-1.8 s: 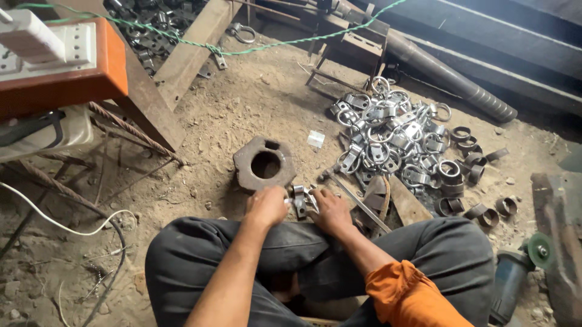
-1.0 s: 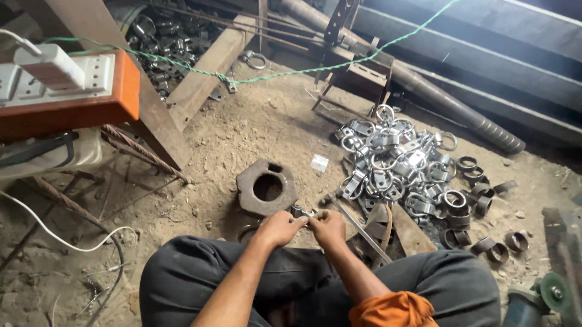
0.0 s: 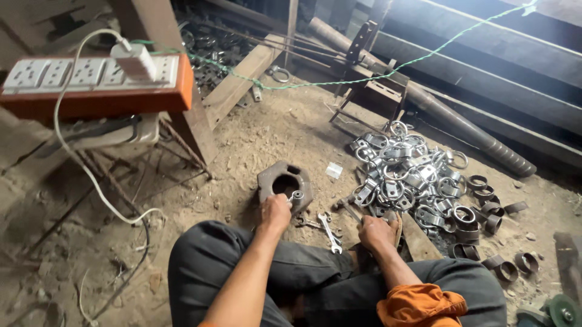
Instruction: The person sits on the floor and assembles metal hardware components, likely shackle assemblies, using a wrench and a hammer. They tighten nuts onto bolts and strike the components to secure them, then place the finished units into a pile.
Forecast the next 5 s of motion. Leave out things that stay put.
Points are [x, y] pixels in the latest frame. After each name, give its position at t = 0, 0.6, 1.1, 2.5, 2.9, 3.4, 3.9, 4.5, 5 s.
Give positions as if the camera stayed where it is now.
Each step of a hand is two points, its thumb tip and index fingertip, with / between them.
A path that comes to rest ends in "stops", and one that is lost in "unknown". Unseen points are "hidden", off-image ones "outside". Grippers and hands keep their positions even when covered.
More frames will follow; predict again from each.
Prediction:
shiny folded metal bracket: [296, 196] [292, 197] [294, 199] [296, 195] [301, 200] [301, 204] [300, 205] [300, 191] [342, 218]
small metal-handled hammer: [353, 212] [292, 210] [295, 206] [324, 204] [330, 206] [323, 208] [316, 204] [356, 220] [374, 233]
left hand: [291, 203]/[286, 203] [279, 200]/[281, 204] [279, 198]/[283, 205] [291, 199]/[289, 202] [302, 200]/[301, 217] [299, 210]/[292, 219] [298, 214]/[292, 219] [298, 200]/[298, 210] [279, 201]/[272, 212]
right hand: [357, 224]/[364, 224] [326, 210]/[325, 222] [324, 209]/[324, 221] [340, 211]/[340, 221] [338, 214]/[338, 224] [334, 216]/[334, 229] [329, 215]/[333, 227] [361, 226]/[364, 221] [331, 220]/[335, 215]

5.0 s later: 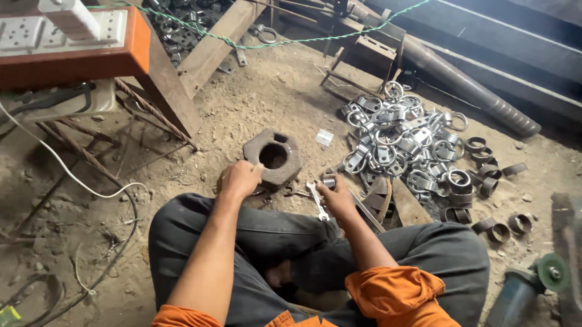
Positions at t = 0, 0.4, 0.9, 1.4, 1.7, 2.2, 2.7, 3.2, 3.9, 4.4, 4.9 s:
shiny folded metal bracket: [328, 183] [323, 195] [324, 196] [325, 199] [371, 167] [376, 181] [367, 178] [333, 192] [313, 195] [316, 202] [292, 144]
U-shaped metal shackle: hidden hidden hidden hidden hidden hidden hidden [286, 169] [290, 212] [288, 218] [287, 179]
left hand: [262, 167]/[257, 178] [247, 192]/[247, 187] [244, 189]/[242, 189] [245, 188]/[242, 189] [248, 191]/[244, 189] [246, 190]/[244, 189] [255, 192]/[255, 190] [280, 172]/[284, 163] [297, 189]/[302, 193] [312, 204]/[310, 205] [276, 151]/[286, 162]
right hand: [317, 185]/[321, 180] [315, 205]/[326, 185] [318, 208]/[327, 196] [317, 209]/[325, 192] [350, 172]/[365, 168] [357, 181]/[368, 180] [348, 181]/[358, 174] [324, 198]/[332, 183] [309, 216]/[303, 165] [306, 219]/[299, 169] [331, 202]/[328, 201]

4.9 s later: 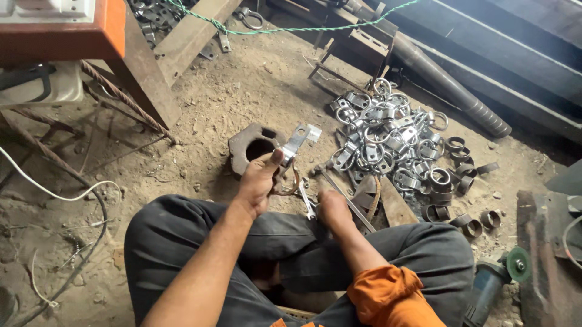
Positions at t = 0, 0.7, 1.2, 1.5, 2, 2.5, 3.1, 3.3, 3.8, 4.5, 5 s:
shiny folded metal bracket: [294, 145] [281, 136] [291, 137] [300, 139] [301, 142] [303, 144] [310, 147] [313, 153] [315, 154] [308, 155] [295, 160]
U-shaped metal shackle: [287, 183] [285, 175] [295, 177] [296, 179] [293, 176] [302, 185] [301, 187] [305, 189] [304, 189] [302, 190] [299, 192]
left hand: [278, 154]/[286, 164] [262, 152]/[275, 162] [274, 152]/[283, 162] [282, 157]/[289, 167] [286, 158]/[292, 165] [294, 164]/[301, 171] [305, 174]/[312, 173] [310, 178]/[314, 173] [309, 178]/[315, 169] [281, 157]/[309, 166] [281, 157]/[314, 156]
right hand: [324, 202]/[321, 202] [321, 201]/[321, 199] [322, 176]/[325, 169] [323, 178]/[325, 169] [323, 180]/[323, 173] [335, 175]/[332, 168] [331, 179]/[328, 172] [328, 181]/[326, 174] [325, 180]/[325, 174] [317, 181]/[315, 168] [315, 178]/[311, 168]

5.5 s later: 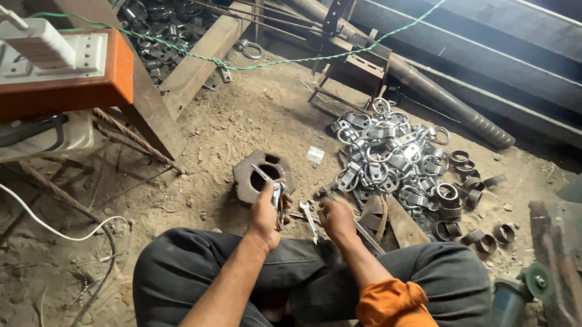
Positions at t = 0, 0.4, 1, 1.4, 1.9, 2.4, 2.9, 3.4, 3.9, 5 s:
shiny folded metal bracket: [270, 182] [277, 182] [282, 180] [301, 183] [305, 184] [307, 184] [310, 184] stops
U-shaped metal shackle: [280, 211] [285, 215] [290, 216] [309, 223] [310, 227] [313, 224] [314, 226] [315, 224] [315, 225] [316, 230]
steel bolt: [277, 189] [287, 192] [292, 193] [308, 200] [310, 202] stops
small steel nut: hidden [311, 205] [317, 189] [314, 200] [315, 203] [319, 203] stops
left hand: [268, 182]/[285, 182] [276, 184]/[289, 187] [284, 186]/[289, 196] [308, 195]/[305, 190] [308, 194]/[308, 197] [312, 199]/[303, 201] [314, 200]/[305, 201] [312, 199]/[307, 199] [313, 198]/[307, 199] [313, 198]/[311, 195]
right hand: [319, 211]/[321, 206] [313, 212]/[314, 207] [314, 192]/[317, 190] [315, 210]/[318, 200] [318, 209]/[320, 200] [323, 208]/[322, 204] [321, 205]/[325, 208] [323, 209]/[325, 205] [324, 206]/[324, 204] [322, 205]/[320, 208]

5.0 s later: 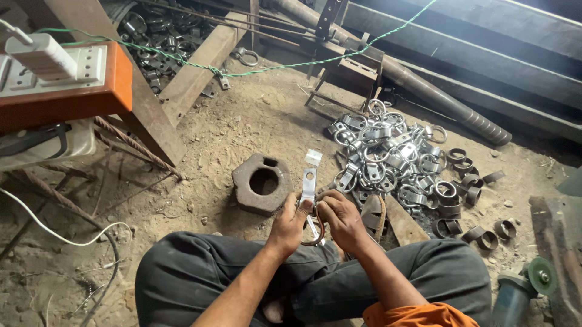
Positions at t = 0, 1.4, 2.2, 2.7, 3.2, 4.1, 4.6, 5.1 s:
shiny folded metal bracket: [309, 184] [306, 197] [275, 187] [277, 193] [280, 187] [297, 189] [309, 204] [298, 213]
U-shaped metal shackle: [313, 230] [307, 221] [281, 203] [284, 205] [282, 202] [310, 191] [311, 196] [299, 200]
silver open-ended wrench: [314, 228] [314, 228] [313, 205] hidden hidden [351, 220] [338, 228] [322, 230]
dark metal wrench: [300, 219] [300, 219] [300, 219] [303, 218] [303, 210] [343, 215] [335, 219] [318, 226]
steel bolt: [310, 202] [309, 195] [277, 180] [278, 181] [282, 184] [296, 186] [312, 206] [301, 219]
small steel nut: [318, 203] [319, 196] [285, 180] [286, 180] [291, 184] hidden hidden hidden
left hand: [309, 199]/[307, 196] [313, 205]/[308, 206] [261, 176]/[278, 180] [262, 180]/[280, 186] [276, 187]/[278, 188] [290, 190]/[300, 186] [304, 198]/[307, 192] [295, 193]/[287, 170]
right hand: [317, 205]/[316, 208] [323, 198]/[322, 211] [314, 213]/[309, 204] [315, 220]/[309, 217] [319, 216]/[317, 211] [342, 204]/[338, 195] [325, 211]/[325, 217] [312, 220]/[307, 236]

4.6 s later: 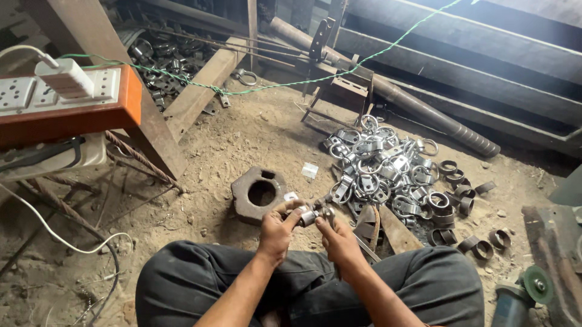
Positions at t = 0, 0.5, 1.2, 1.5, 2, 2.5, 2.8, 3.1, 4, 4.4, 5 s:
shiny folded metal bracket: [305, 215] [294, 224] [312, 226] [309, 230] [299, 242] [307, 233] [279, 210] [281, 205] [287, 210] [279, 203] [282, 205]
U-shaped metal shackle: [307, 207] [296, 211] [310, 213] [307, 215] [301, 224] [305, 219] [273, 202] [273, 199] [280, 203] [273, 198] [274, 200]
silver open-ended wrench: [333, 238] [317, 241] [332, 237] [333, 239] [328, 239] [332, 233] [315, 246] [301, 246] [308, 247] [314, 239] [315, 240]
dark metal wrench: [330, 229] [314, 235] [328, 241] [327, 240] [324, 235] [326, 235] [312, 242] [295, 232] [301, 235] [307, 243] [307, 244]
steel bolt: [308, 217] [297, 230] [311, 244] [309, 244] [304, 250] [310, 246] [287, 218] [291, 210] [297, 216] [290, 210] [292, 212]
left hand: [300, 210]/[303, 204] [292, 205]/[284, 183] [294, 204]/[295, 187] [289, 197]/[292, 189] [277, 201]/[295, 215] [308, 209]/[312, 211] [264, 196]/[272, 196] [269, 199]/[269, 200] [278, 202]/[275, 201] [270, 198]/[267, 200] [272, 198]/[269, 200]
right hand: [320, 222]/[320, 228] [308, 231]/[303, 246] [320, 219]/[315, 220] [319, 223]/[314, 226] [313, 227]/[308, 236] [321, 215]/[312, 219] [306, 236]/[299, 235] [293, 242]/[301, 258] [292, 243]/[301, 254] [307, 230]/[293, 243] [305, 233]/[294, 244]

